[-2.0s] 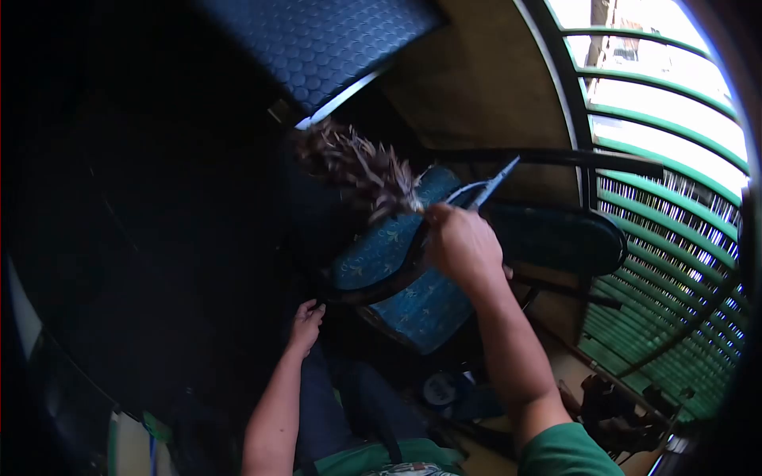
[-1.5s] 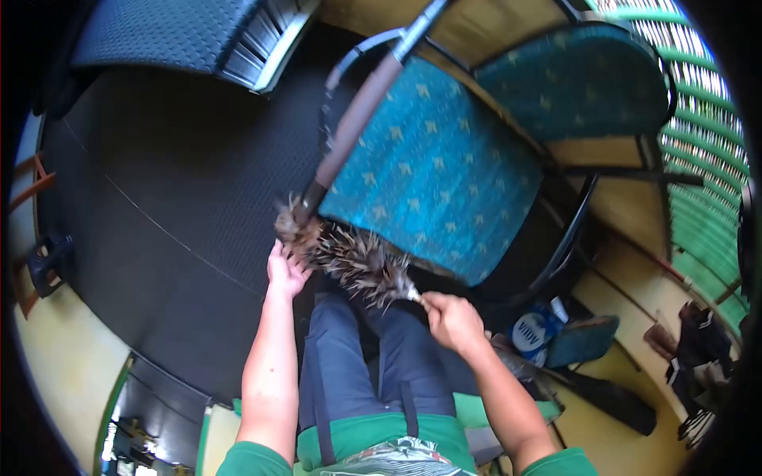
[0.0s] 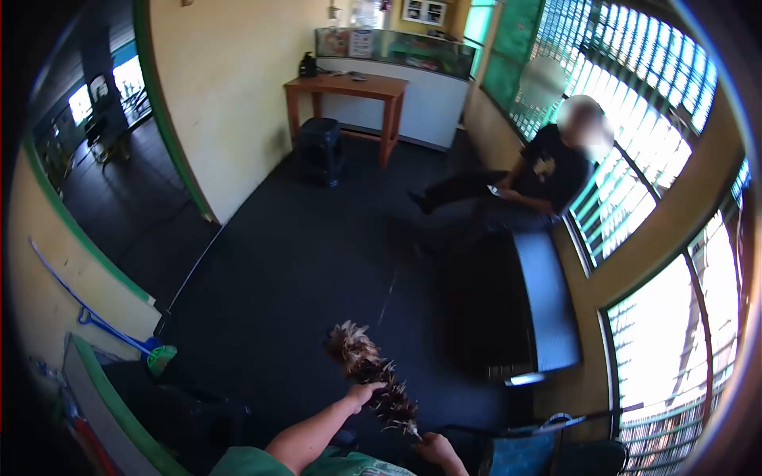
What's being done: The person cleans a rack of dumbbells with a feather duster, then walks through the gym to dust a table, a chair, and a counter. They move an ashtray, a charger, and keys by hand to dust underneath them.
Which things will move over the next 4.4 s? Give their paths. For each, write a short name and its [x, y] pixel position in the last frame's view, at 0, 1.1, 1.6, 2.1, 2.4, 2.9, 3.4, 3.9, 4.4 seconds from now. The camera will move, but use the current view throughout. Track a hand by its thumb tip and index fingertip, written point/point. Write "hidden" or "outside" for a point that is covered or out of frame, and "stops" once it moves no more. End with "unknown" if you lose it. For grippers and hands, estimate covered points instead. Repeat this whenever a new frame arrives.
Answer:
brown feather duster: [376, 381] [364, 147] [382, 107] [379, 86] [372, 78] [373, 71] stops
round metal ashtray: [358, 79] [358, 79] [358, 79] [358, 79] [358, 79] [358, 79] [357, 87] [373, 72] [421, 50]
left hand: [385, 384]/[382, 389] [331, 173]/[322, 176] [353, 123]/[343, 125] [357, 99]/[353, 103] [357, 85]/[354, 88] [359, 78]/[353, 74] [352, 86]/[347, 89] [366, 70]/[365, 70] [413, 46]/[413, 48]
right hand: [411, 446]/[421, 445] [377, 187]/[378, 190] [387, 138]/[387, 141] [388, 108]/[390, 112] [386, 97]/[388, 98] [386, 87]/[386, 87] [383, 81]/[384, 80] [383, 69]/[384, 66] [425, 51]/[424, 48]

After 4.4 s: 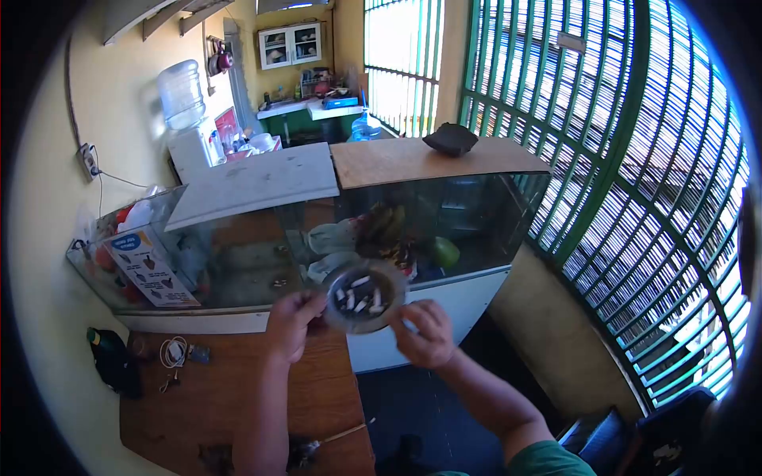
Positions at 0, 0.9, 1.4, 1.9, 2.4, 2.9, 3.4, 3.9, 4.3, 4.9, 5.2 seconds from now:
brown feather duster: [272, 456] [272, 456] [272, 456] [257, 460] [247, 417] [243, 388] [344, 405] outside outside outside outside
round metal ashtray: [362, 296] [399, 153] [402, 159] stops
left hand: [320, 296]/[322, 301] [381, 199]/[377, 153] [364, 230]/[362, 177] [225, 461]/[203, 448] [197, 452]/[182, 443] [218, 443]/[203, 430] [262, 443]/[248, 426] [280, 473]/[255, 456] outside outside outside
right hand: [399, 329]/[390, 317] [419, 172]/[417, 160] [426, 183]/[418, 163] [318, 462]/[307, 445] [312, 454]/[311, 443] [294, 426]/[298, 421] [362, 457]/[371, 442] outside outside outside outside

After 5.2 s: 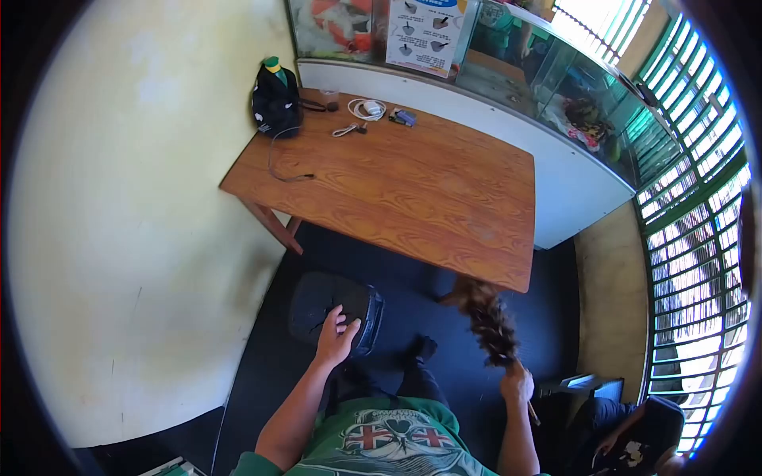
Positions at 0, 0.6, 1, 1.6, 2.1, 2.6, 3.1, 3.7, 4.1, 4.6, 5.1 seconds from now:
brown feather duster: [491, 322] [402, 288] [319, 257] [242, 233] [331, 183] [301, 172] [287, 156] [280, 144] [275, 139] [292, 110] [401, 127]
thin black cable: [274, 173] [274, 173] [274, 173] [274, 173] [274, 173] [266, 129] [260, 81] [255, 68] stops
left hand: [357, 323]/[338, 308] [324, 286]/[317, 284] [280, 262]/[279, 263] [226, 233]/[228, 238] [244, 179]/[238, 169] [279, 152]/[279, 138] [268, 90]/[268, 85] [273, 93]/[262, 64] [276, 87]/[264, 58] [288, 97]/[284, 76] [367, 125]/[375, 106]
right hand: [511, 369]/[512, 362] [446, 342]/[446, 338] [359, 319]/[360, 315] [273, 273]/[279, 277] [342, 276]/[347, 268] [313, 244]/[319, 236] [287, 230]/[291, 221] [294, 216]/[298, 209] [291, 208]/[295, 203] [299, 174]/[308, 172] [393, 201]/[394, 204]

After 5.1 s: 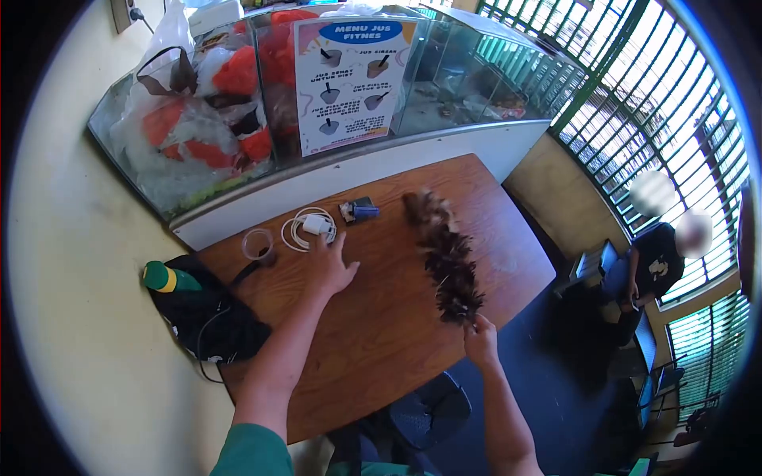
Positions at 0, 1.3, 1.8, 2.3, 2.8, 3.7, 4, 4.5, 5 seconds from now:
brown feather duster: [448, 262] [495, 292] [519, 272] [526, 201] [504, 200] [451, 217] [463, 212] [515, 201] [453, 228]
cigarette pack with blue lighter: [358, 211] [454, 306] [529, 209] [521, 46] [506, 33] [499, 31] stops
white charger with coiled cable: [311, 227] [311, 227] [311, 227] [311, 227] [311, 227] [314, 226] [328, 217] [449, 175] [472, 180]
left hand: [355, 264]/[341, 232] [472, 315]/[467, 289] [552, 227]/[552, 189] [545, 62]/[538, 36] [527, 44]/[522, 13] [348, 219]/[306, 219] [352, 215]/[332, 210] [472, 188]/[462, 175] [401, 243]/[379, 229]
right hand: [466, 322]/[466, 323] [515, 347]/[514, 340] [547, 314]/[544, 304] [564, 216]/[557, 211] [548, 216]/[545, 213] [513, 241]/[507, 234] [521, 238]/[516, 236] [554, 241]/[552, 242] [508, 254]/[503, 250]

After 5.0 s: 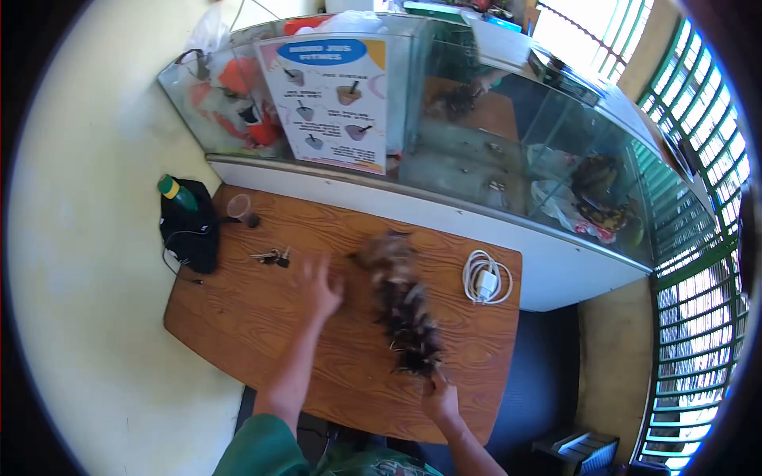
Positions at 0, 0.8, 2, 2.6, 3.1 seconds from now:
brown feather duster: [404, 309] [288, 326] [319, 310] [336, 303] [335, 325]
keys with white cord: [273, 257] [224, 259] [310, 231] stops
clear plastic cup with coffee dregs: [242, 209] [242, 209] [246, 207] [435, 249] [439, 253]
left hand: [339, 283]/[323, 256] [239, 254]/[223, 254] [259, 209]/[230, 194] [445, 261]/[427, 224] [356, 234]/[339, 205]
right hand: [436, 381]/[436, 373] [352, 340]/[354, 336] [384, 355]/[380, 343] [400, 370]/[399, 356] [395, 362]/[390, 349]

